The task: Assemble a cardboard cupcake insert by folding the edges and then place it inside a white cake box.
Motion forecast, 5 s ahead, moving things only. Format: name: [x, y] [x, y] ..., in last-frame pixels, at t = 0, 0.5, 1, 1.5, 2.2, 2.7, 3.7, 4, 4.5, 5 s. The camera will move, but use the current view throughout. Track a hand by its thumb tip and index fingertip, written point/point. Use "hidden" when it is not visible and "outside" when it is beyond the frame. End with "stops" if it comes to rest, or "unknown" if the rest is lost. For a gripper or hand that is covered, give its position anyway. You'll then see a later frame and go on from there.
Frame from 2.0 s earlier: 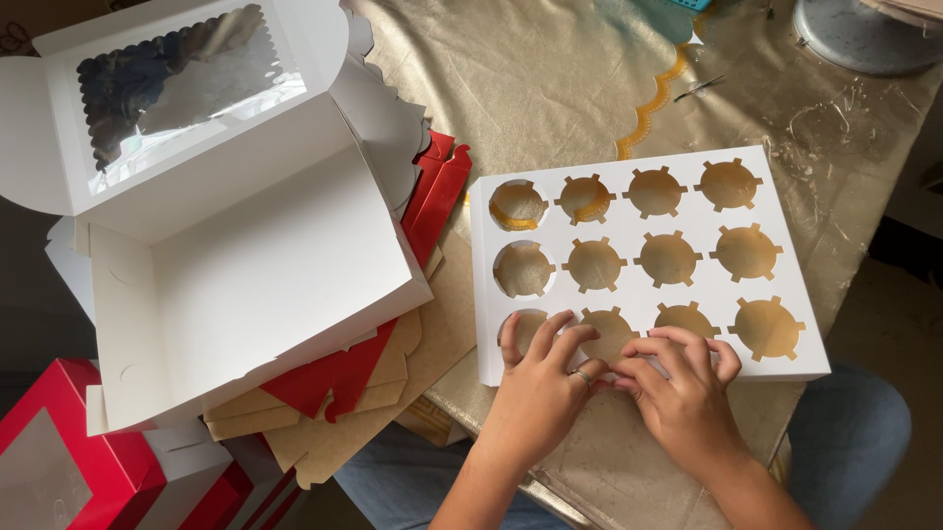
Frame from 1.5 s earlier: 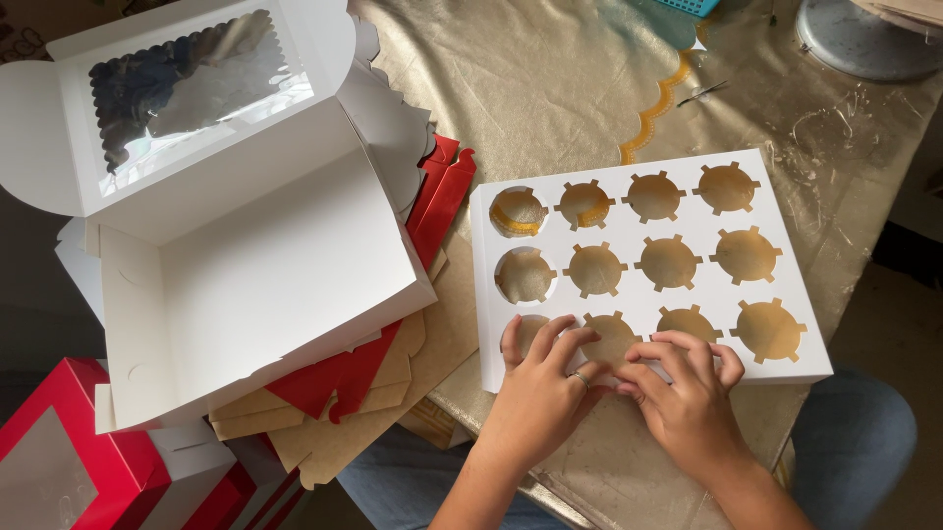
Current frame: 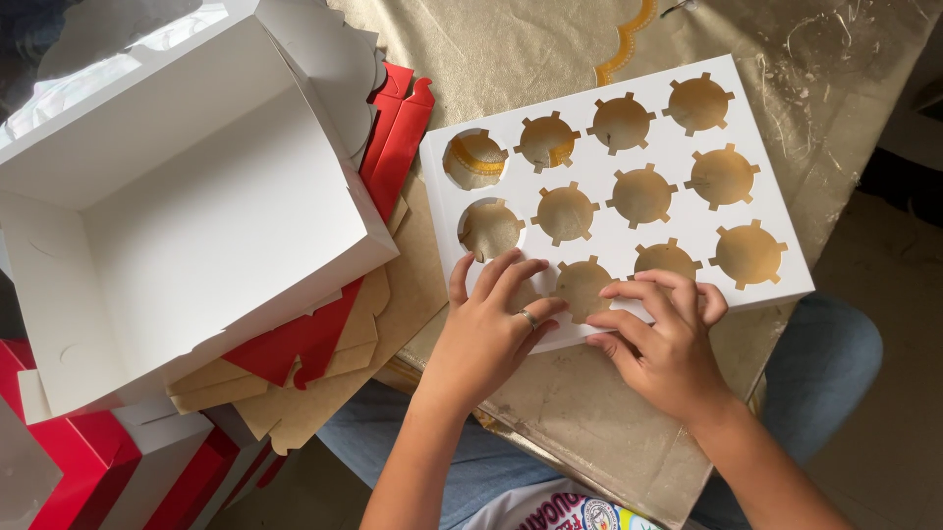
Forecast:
white cardboard cupcake insert with twelve holes: [609, 203] [601, 205] [601, 204] [592, 213] [588, 219] [603, 214] [616, 208] stops
left hand: [551, 328]/[562, 307] [557, 331]/[562, 311] [555, 342]/[567, 313] [570, 350]/[561, 328] [567, 360]/[553, 339] [486, 358]/[443, 304] [582, 329]/[579, 307] stops
right hand: [589, 341]/[595, 322] [589, 340]/[599, 327] [576, 359]/[594, 326] [588, 353]/[589, 341] [587, 362]/[586, 334] [605, 355]/[605, 341] [607, 334]/[598, 298] stops

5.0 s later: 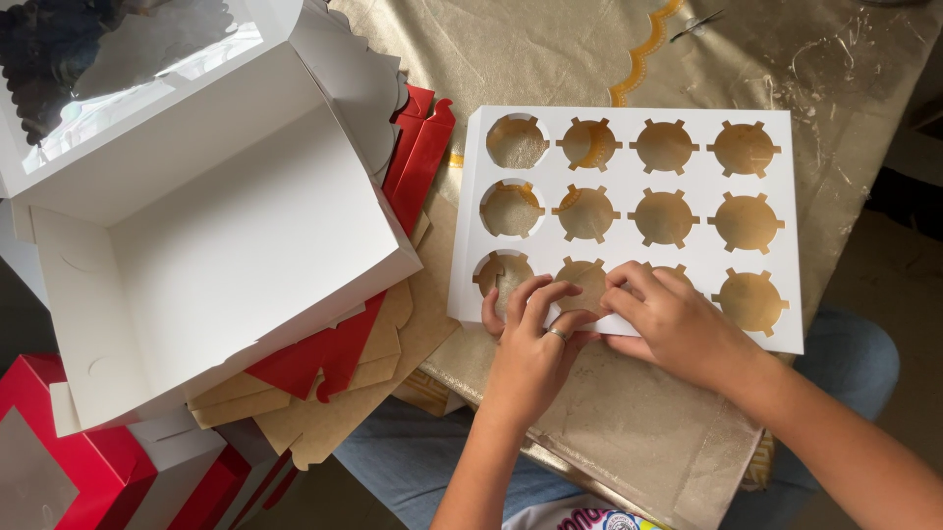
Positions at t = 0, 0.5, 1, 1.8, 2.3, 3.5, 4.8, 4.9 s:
white cardboard cupcake insert with twelve holes: [628, 221] [629, 217] [631, 219] [625, 220] [625, 222] [631, 224] [638, 235] [640, 236]
left hand: [590, 337]/[591, 318] [590, 336]/[591, 318] [595, 338]/[593, 320] [593, 337]/[593, 320] [595, 338]/[594, 321] [606, 343]/[597, 325] [616, 301]/[605, 288] [620, 298]/[602, 275]
right hand: [610, 342]/[610, 308] [623, 345]/[624, 279] [618, 340]/[618, 302] [608, 266]/[637, 224] [602, 281]/[617, 211] [604, 278]/[629, 192] [605, 251]/[637, 181] [608, 249]/[644, 176]

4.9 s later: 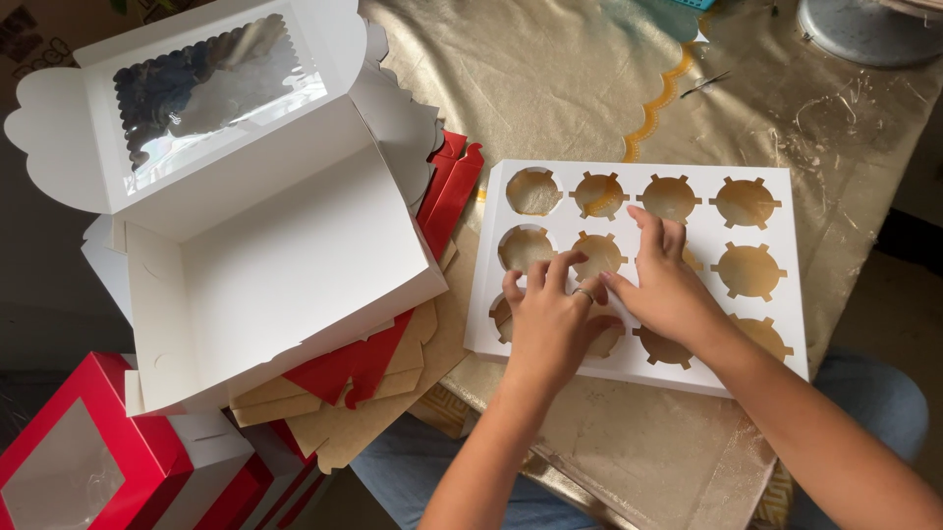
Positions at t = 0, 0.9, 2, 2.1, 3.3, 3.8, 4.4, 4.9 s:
left hand: [616, 321]/[599, 299] [618, 325]/[617, 316] [606, 328]/[610, 317] [602, 323]/[611, 310] [571, 310]/[569, 312] [577, 314]/[570, 318] [558, 329]/[533, 294] [558, 318]/[540, 280]
right hand: [606, 277]/[638, 211] [614, 290]/[625, 206] [616, 274]/[606, 226] [621, 290]/[604, 230] [595, 283]/[598, 232] [597, 283]/[597, 232] [599, 281]/[603, 230] [600, 280]/[605, 232]

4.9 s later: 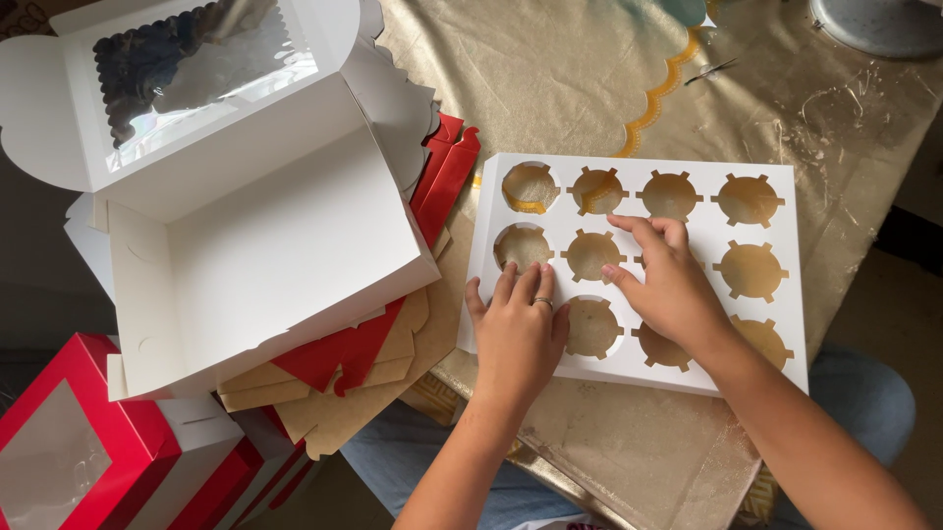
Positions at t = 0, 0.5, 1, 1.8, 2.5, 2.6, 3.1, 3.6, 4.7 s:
white cardboard cupcake insert with twelve holes: [632, 265] [633, 264] [634, 264] [644, 264] [646, 263] [646, 262] [641, 263] [640, 267] [629, 316]
left hand: [562, 309]/[544, 269] [547, 309]/[544, 263] [533, 303]/[527, 264] [464, 309]/[468, 288] [473, 302]/[478, 285] [474, 303]/[479, 286] [473, 302]/[480, 284] [472, 301]/[479, 285] [602, 342]/[598, 330]
right hand: [606, 271]/[613, 222] [606, 271]/[615, 222] [611, 288]/[605, 255] [595, 307]/[598, 285] [599, 302]/[606, 295] [601, 302]/[605, 295] [644, 292]/[628, 276] [637, 312]/[626, 279] [629, 371]/[610, 323]

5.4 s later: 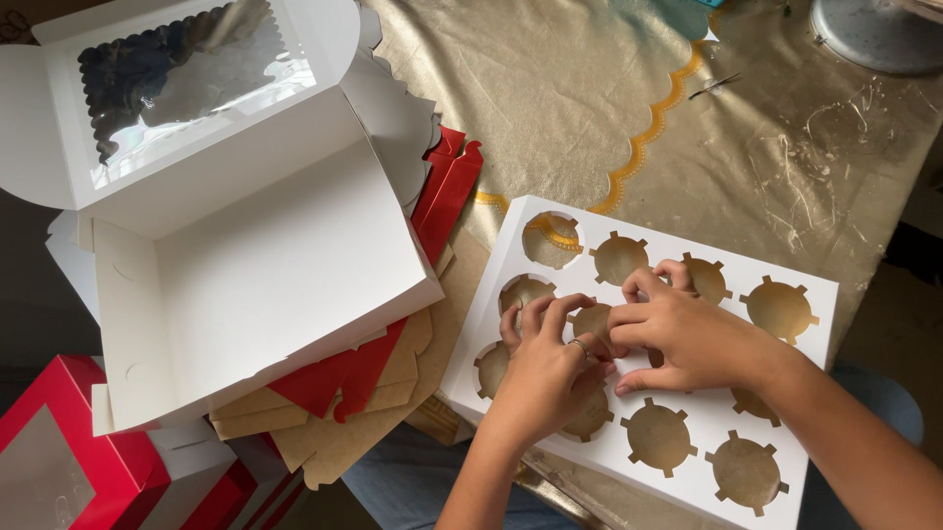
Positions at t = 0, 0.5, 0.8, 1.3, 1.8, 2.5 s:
right hand: [619, 399]/[624, 361] [616, 386]/[620, 363] [610, 389]/[617, 362] [623, 366]/[633, 353] [623, 369]/[624, 353] [632, 363]/[626, 342]

